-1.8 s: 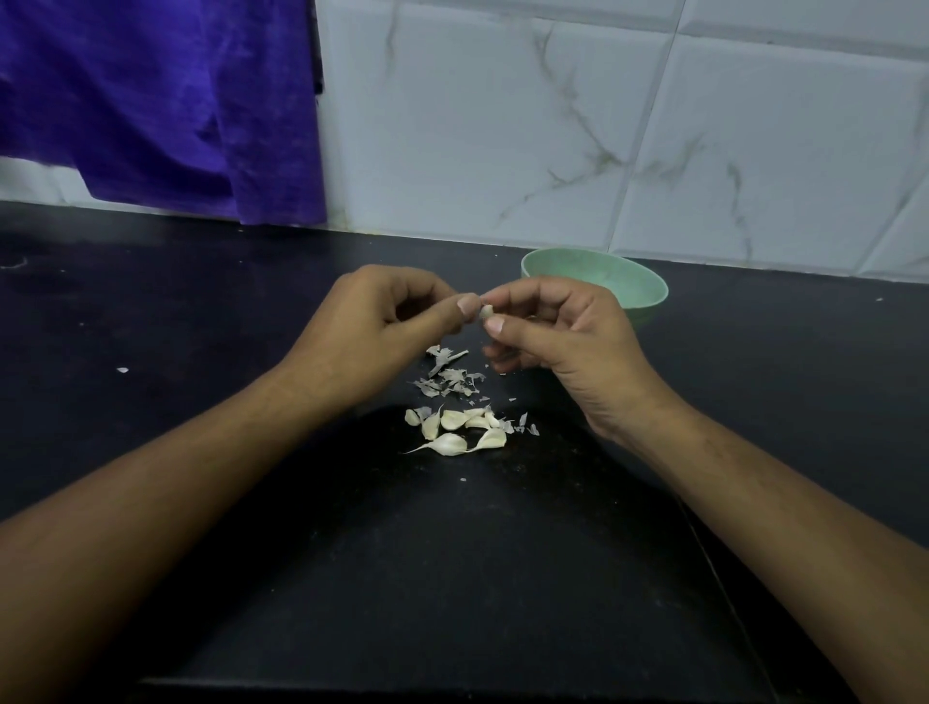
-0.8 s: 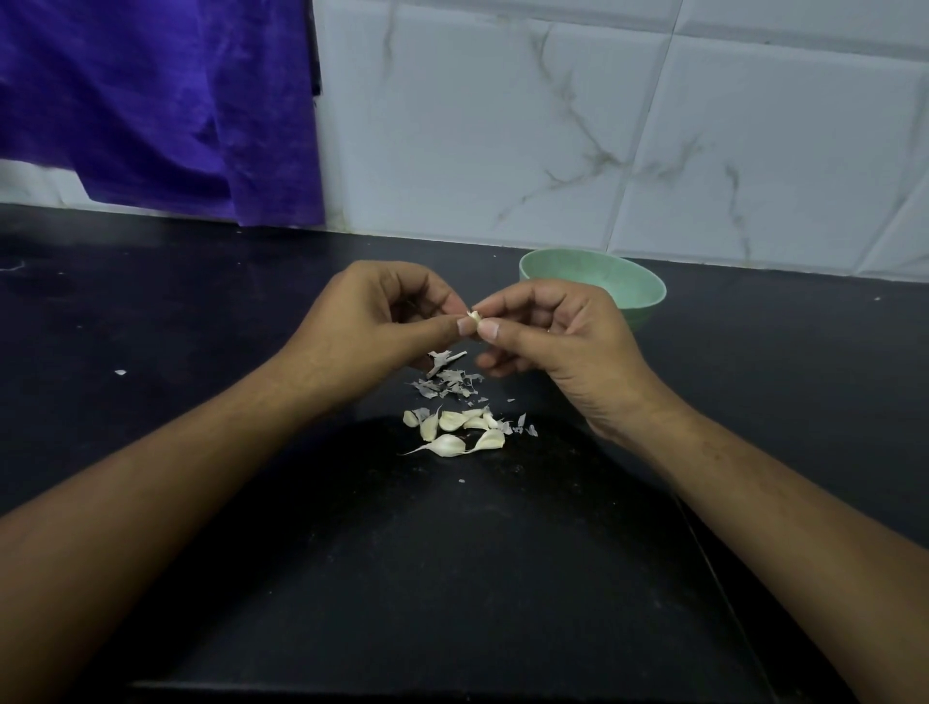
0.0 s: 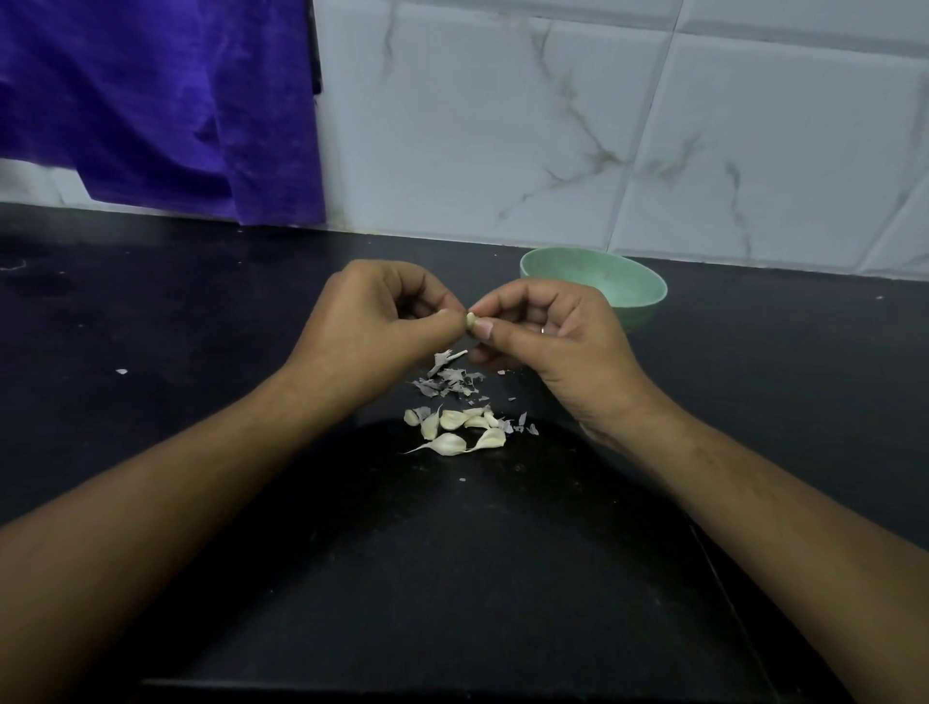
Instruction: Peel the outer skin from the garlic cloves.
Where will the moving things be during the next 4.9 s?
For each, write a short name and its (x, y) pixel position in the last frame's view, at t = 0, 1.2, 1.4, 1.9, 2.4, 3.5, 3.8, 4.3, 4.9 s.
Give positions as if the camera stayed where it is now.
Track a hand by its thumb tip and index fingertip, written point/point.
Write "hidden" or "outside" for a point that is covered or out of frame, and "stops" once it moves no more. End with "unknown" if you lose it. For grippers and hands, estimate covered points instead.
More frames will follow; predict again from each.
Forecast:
left hand: (468, 321)/(460, 325) (474, 318)/(463, 324) (476, 327)/(460, 328) (451, 301)/(447, 325) (433, 315)/(457, 320) (467, 323)/(461, 323) (467, 326)/(463, 334) (469, 336)/(462, 349) (482, 323)/(462, 335)
right hand: (479, 328)/(477, 320) (487, 329)/(475, 310) (479, 343)/(469, 318) (492, 329)/(480, 304) (494, 326)/(482, 302) (489, 329)/(480, 315) (492, 324)/(486, 316) (484, 331)/(475, 320) (480, 346)/(476, 314)

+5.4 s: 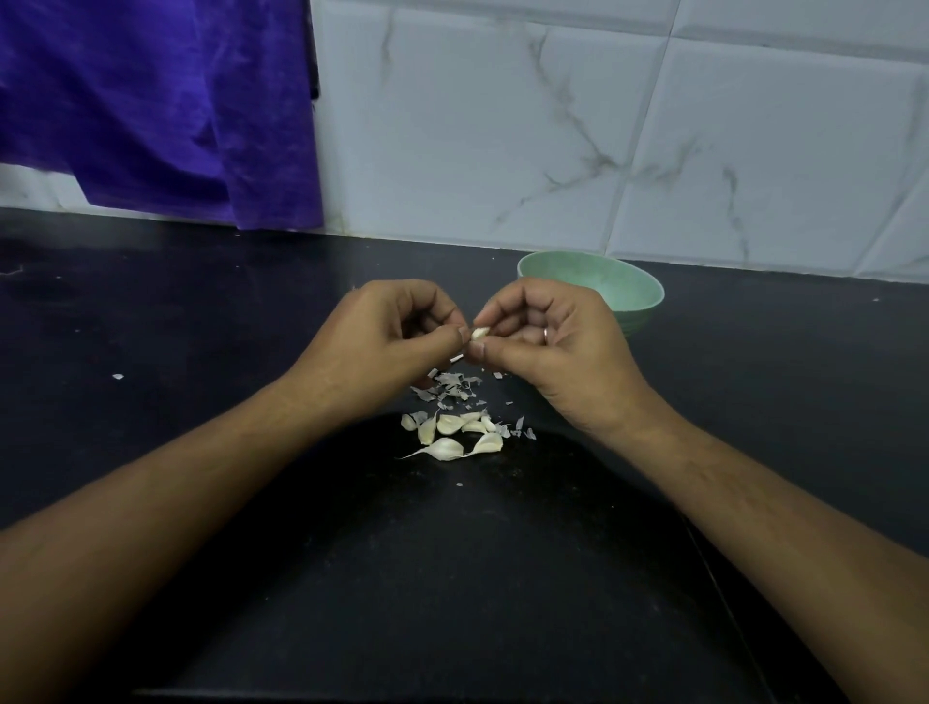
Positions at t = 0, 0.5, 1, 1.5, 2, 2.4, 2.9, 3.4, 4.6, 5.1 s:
garlic clove with long stem: (444, 450) (444, 450) (444, 450) (444, 450) (439, 447) (464, 371) (481, 338) (478, 341) (475, 341) (481, 326)
left hand: (470, 332)/(466, 340) (459, 324)/(461, 327) (461, 341)/(457, 339) (460, 338)/(415, 354) (422, 319)/(454, 323) (449, 347)/(472, 344) (474, 341)/(460, 353) (470, 356)/(465, 358) (473, 345)/(458, 352) (469, 337)/(460, 359)
right hand: (476, 348)/(482, 327) (559, 258)/(559, 246) (608, 251)/(594, 240) (489, 416)/(484, 393) (451, 453)/(443, 434) (471, 383)/(477, 370) (486, 357)/(488, 342) (488, 354)/(485, 349) (479, 359)/(478, 346) (484, 337)/(477, 323)

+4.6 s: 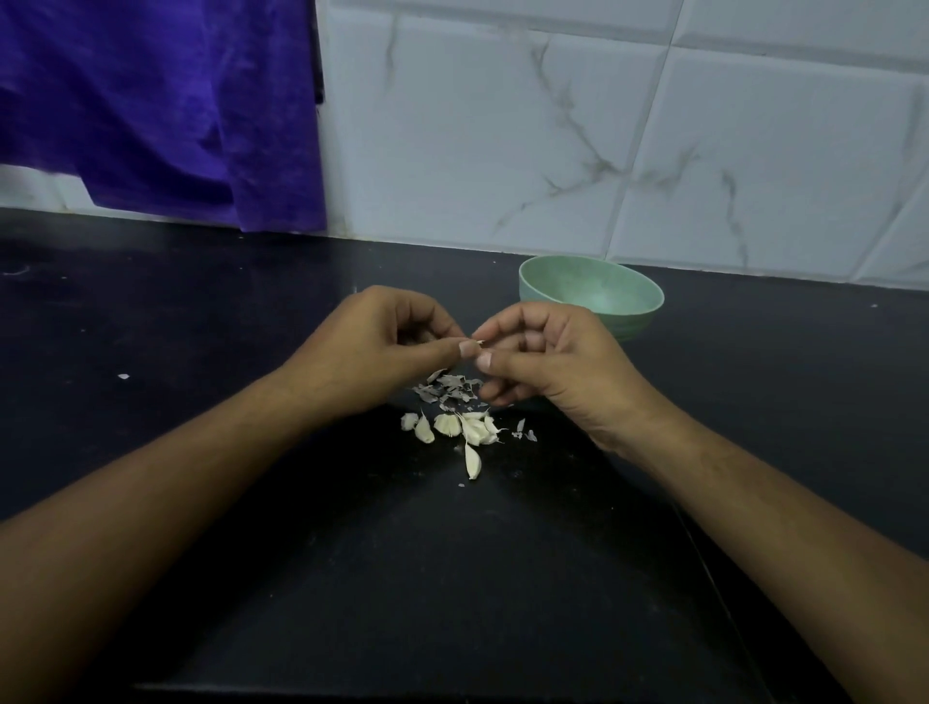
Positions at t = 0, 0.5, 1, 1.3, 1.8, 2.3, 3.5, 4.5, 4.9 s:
garlic clove with long stem: (478, 344) (484, 329) (481, 340) (475, 344) (479, 349) (469, 327) (470, 330) (487, 311) (475, 333)
left hand: (476, 347)/(460, 354) (472, 339)/(462, 361) (469, 347)/(466, 357) (466, 343)/(458, 356) (467, 358)/(456, 360) (472, 335)/(475, 350) (459, 335)/(456, 349) (446, 311)/(448, 342) (457, 339)/(451, 336)
right hand: (481, 362)/(480, 348) (486, 340)/(479, 326) (484, 347)/(485, 339) (479, 351)/(485, 344) (485, 359)/(482, 353) (474, 336)/(476, 319) (478, 338)/(477, 325) (493, 323)/(482, 310) (484, 341)/(484, 334)

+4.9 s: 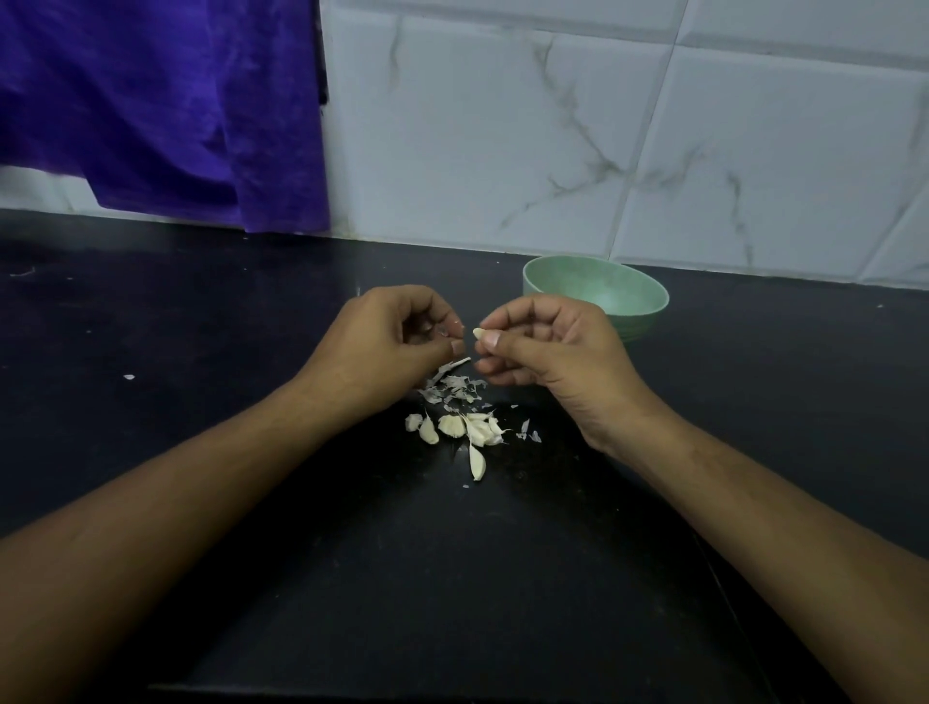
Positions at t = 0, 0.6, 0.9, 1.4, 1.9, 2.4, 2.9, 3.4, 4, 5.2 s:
garlic clove with long stem: (479, 334) (481, 335) (478, 326) (477, 329) (497, 304) (477, 324) (482, 333) (478, 336) (480, 328) (477, 328)
left hand: (461, 340)/(455, 337) (472, 337)/(470, 342) (468, 333)/(468, 340) (459, 321)/(463, 327) (457, 325)/(461, 337) (471, 329)/(465, 338) (472, 323)/(465, 344) (467, 337)/(467, 352) (469, 330)/(467, 347) (472, 328)/(462, 332)
right hand: (488, 342)/(488, 334) (492, 339)/(491, 332) (487, 336)/(489, 325) (479, 343)/(489, 334) (497, 321)/(508, 311) (488, 336)/(482, 328) (487, 343)/(482, 328) (484, 345)/(482, 330) (485, 334)/(482, 324) (488, 338)/(481, 329)

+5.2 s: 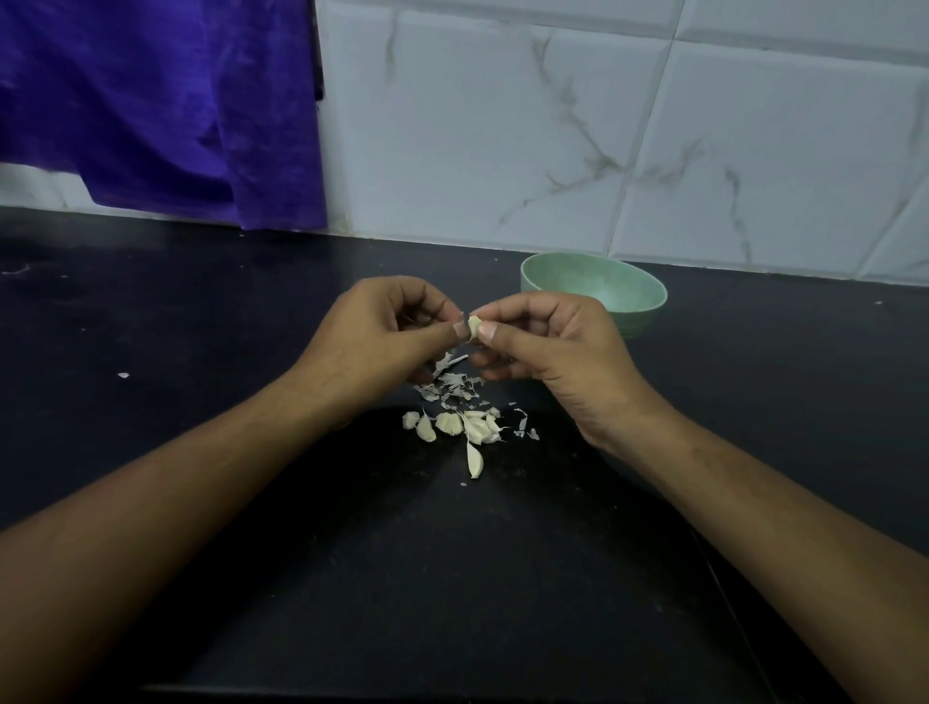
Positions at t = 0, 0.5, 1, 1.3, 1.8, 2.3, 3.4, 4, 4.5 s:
left hand: (469, 325)/(460, 329) (472, 319)/(467, 330) (465, 322)/(450, 339) (461, 320)/(457, 337) (456, 318)/(462, 328) (463, 319)/(462, 332) (460, 325)/(457, 345) (462, 309)/(448, 342) (429, 319)/(453, 339)

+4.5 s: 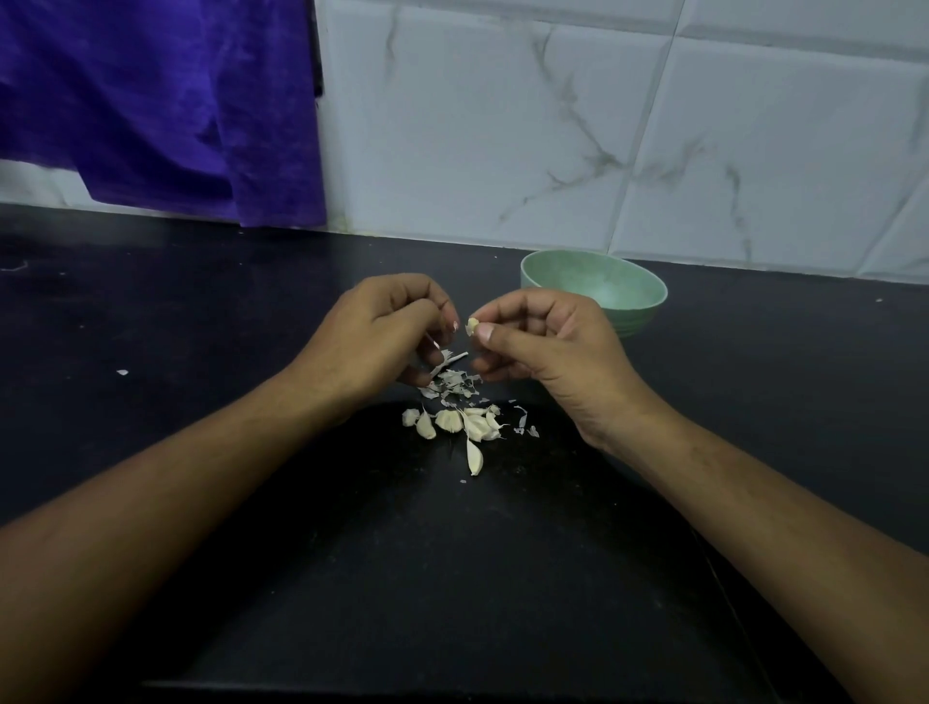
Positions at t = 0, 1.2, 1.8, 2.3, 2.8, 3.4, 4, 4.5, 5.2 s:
left hand: (429, 316)/(453, 336) (464, 326)/(463, 339) (457, 319)/(452, 342) (457, 327)/(450, 322) (469, 321)/(470, 324) (468, 318)/(467, 327) (466, 320)/(455, 335) (446, 312)/(454, 330) (470, 328)/(464, 329)

